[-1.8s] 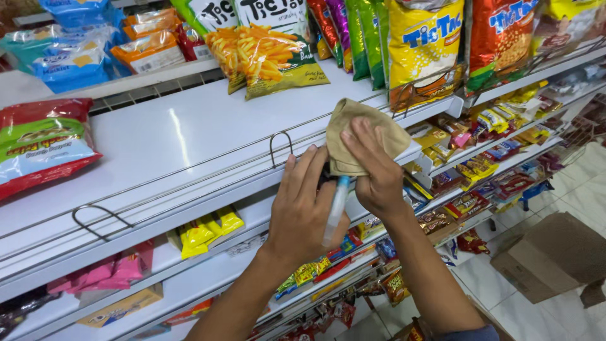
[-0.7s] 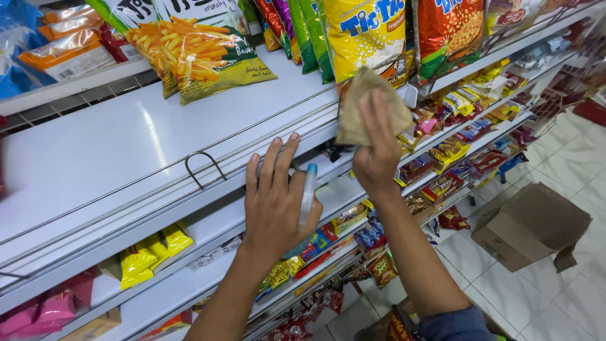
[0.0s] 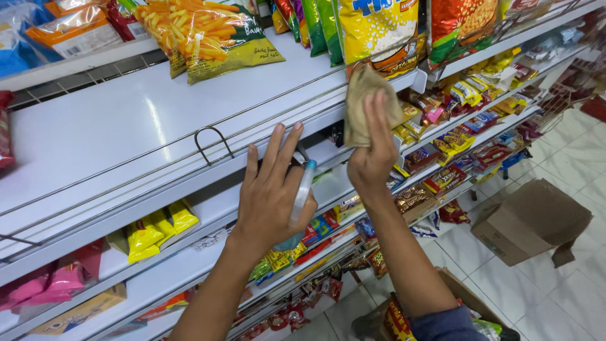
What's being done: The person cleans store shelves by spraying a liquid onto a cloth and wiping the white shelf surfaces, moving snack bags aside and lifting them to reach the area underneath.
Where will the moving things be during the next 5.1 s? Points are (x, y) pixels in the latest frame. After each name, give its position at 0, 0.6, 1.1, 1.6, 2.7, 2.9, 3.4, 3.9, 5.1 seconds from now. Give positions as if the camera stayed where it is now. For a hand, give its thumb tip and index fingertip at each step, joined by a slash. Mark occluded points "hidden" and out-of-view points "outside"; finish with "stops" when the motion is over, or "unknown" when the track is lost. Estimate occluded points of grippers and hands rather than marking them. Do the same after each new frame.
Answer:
tan cleaning cloth: (369, 104) (277, 157) (43, 277) outside hidden hidden hidden outside outside
blue spray bottle: (298, 208) (238, 254) (120, 340) outside outside outside outside outside (99, 310)
left hand: (307, 196)/(302, 174) (248, 240)/(241, 224) (128, 318)/(117, 303) outside outside outside outside outside (108, 285)/(88, 270)
right hand: (371, 132)/(364, 98) (317, 170)/(282, 151) (186, 228)/(118, 241) outside outside outside outside (55, 261)/outside (215, 123)/(142, 106)

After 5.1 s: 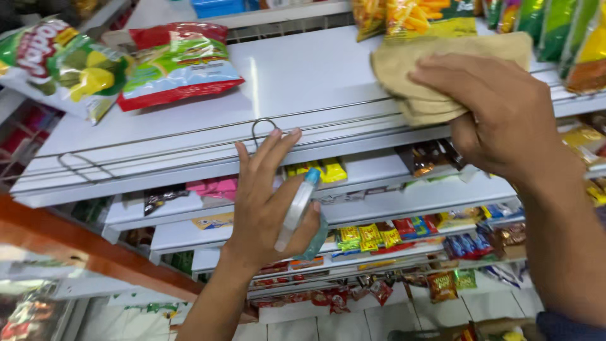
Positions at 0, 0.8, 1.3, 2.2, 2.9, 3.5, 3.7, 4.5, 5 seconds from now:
tan cleaning cloth: (440, 74) (132, 136) (70, 140) (70, 140) (103, 139) (41, 171) (66, 161) (158, 119) (109, 144)
blue spray bottle: (303, 220) (142, 241) (86, 243) (89, 224) (62, 240) (14, 257) (12, 258) (15, 255) (27, 249)
red French Fries snack bag: (178, 66) (178, 66) (145, 55) outside outside stops
left hand: (313, 204)/(305, 186) (154, 212)/(140, 191) (113, 185)/(101, 148) (112, 174)/(108, 138) (78, 218)/(64, 196) (17, 220)/(10, 198) (18, 225)/(14, 205) (20, 232)/(14, 210) (27, 222)/(25, 204)
right hand: (469, 104)/(426, 70) (203, 114)/(208, 114) (206, 97)/(183, 44) (196, 43)/outside (155, 135)/(182, 138) (32, 169)/(31, 150) (48, 170)/(43, 155) (132, 136)/(134, 121) (39, 171)/(34, 159)

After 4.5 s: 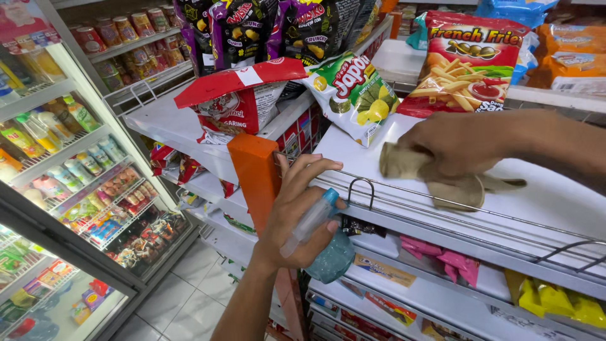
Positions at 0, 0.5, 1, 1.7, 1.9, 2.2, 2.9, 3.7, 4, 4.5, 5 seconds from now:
tan cleaning cloth: (440, 175) (387, 179) (451, 173) (451, 173) (451, 173) (451, 173) (375, 138) (395, 156) (384, 168) (422, 164) (520, 173)
blue spray bottle: (324, 242) (329, 241) (325, 238) (324, 247) (325, 249) (328, 254) (342, 257) (345, 265) (343, 266) (362, 271) (436, 288)
green and white Japota chip bag: (352, 95) (352, 95) (345, 106) (370, 103) (396, 79) (382, 80) stops
left hand: (334, 226)/(337, 208) (340, 221)/(342, 206) (339, 216)/(340, 202) (351, 219)/(349, 207) (354, 219)/(351, 208) (354, 227)/(350, 216) (365, 233)/(360, 221) (372, 239)/(377, 228) (371, 240)/(373, 226) (388, 246)/(387, 231) (454, 280)/(453, 258)
right hand: (416, 182)/(415, 169) (342, 181)/(333, 169) (384, 137)/(410, 138) (418, 137)/(434, 131) (427, 127)/(441, 122) (417, 125)/(425, 116) (382, 140)/(368, 125) (374, 152)/(370, 134) (372, 175)/(356, 165) (407, 164)/(402, 152) (491, 169)/(480, 149)

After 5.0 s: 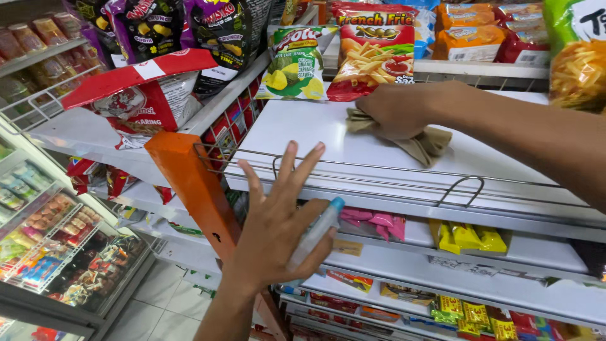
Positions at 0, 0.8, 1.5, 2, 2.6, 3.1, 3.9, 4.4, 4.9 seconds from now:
tan cleaning cloth: (407, 137) (428, 138) (413, 141) (445, 127) (413, 142) (378, 161) (439, 146) (428, 148) (380, 162)
blue spray bottle: (312, 242) (322, 280) (328, 284) (363, 294) (353, 261) (336, 241) (316, 233) (342, 233) (394, 242)
left hand: (328, 232)/(326, 213) (337, 206)/(332, 214) (352, 191)/(337, 209) (390, 200)/(367, 225) (360, 231)/(354, 209) (346, 217)/(349, 198) (332, 222)/(338, 201) (369, 226)/(361, 206) (434, 238)/(419, 216)
right hand: (375, 135)/(369, 120) (441, 150)/(433, 135) (429, 156)/(421, 135) (470, 126)/(443, 96) (436, 152)/(425, 136) (347, 165)/(328, 152) (406, 134)/(396, 125) (413, 138)/(385, 121) (418, 170)/(389, 163)

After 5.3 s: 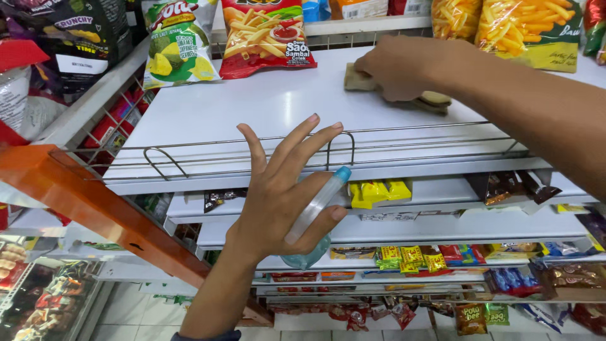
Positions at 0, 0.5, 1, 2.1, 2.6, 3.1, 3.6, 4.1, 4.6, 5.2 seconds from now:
tan cleaning cloth: (388, 87) (419, 112) (439, 133) (498, 105) (542, 108) (524, 120) (562, 115) (594, 131) (533, 118) (420, 118)
blue spray bottle: (311, 223) (328, 227) (366, 222) (411, 226) (432, 215) (444, 217) (446, 219) (449, 219) (412, 217) (364, 225)
left hand: (346, 208)/(335, 186) (364, 212)/(351, 186) (409, 205)/(395, 183) (458, 212)/(428, 190) (476, 206)/(457, 182) (485, 206)/(469, 186) (485, 207)/(467, 189) (487, 207)/(470, 190) (444, 206)/(430, 185) (398, 208)/(382, 188)
right hand: (389, 92)/(367, 79) (420, 124)/(421, 113) (425, 145)/(407, 137) (479, 101)/(467, 89) (563, 123)/(539, 106) (554, 128)/(520, 120) (557, 114)/(550, 98) (549, 121)/(577, 117) (512, 123)/(526, 105) (427, 130)/(410, 111)

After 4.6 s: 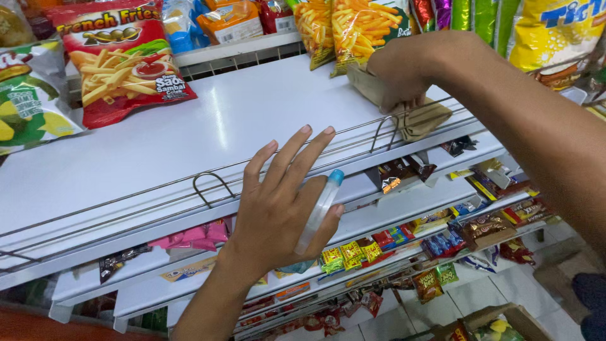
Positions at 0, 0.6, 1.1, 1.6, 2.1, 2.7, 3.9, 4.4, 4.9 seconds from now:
tan cleaning cloth: (402, 107) (308, 127) (271, 124) (354, 104) (266, 155) (322, 149) (405, 86) (417, 137) (441, 239)
blue spray bottle: (312, 225) (267, 248) (232, 266) (221, 263) (225, 261) (252, 266) (355, 242) (357, 241) (379, 294)
left hand: (336, 208)/(322, 190) (294, 223)/(277, 206) (264, 236)/(254, 214) (250, 239)/(243, 217) (252, 237)/(243, 214) (277, 247)/(265, 224) (379, 227)/(366, 205) (375, 224)/(367, 204) (384, 279)/(389, 264)
right hand: (387, 114)/(396, 97) (316, 137)/(300, 122) (251, 119)/(250, 110) (331, 99)/(323, 97) (256, 161)/(236, 162) (303, 151)/(291, 157) (454, 94)/(428, 84) (416, 158)/(409, 149) (441, 237)/(466, 226)

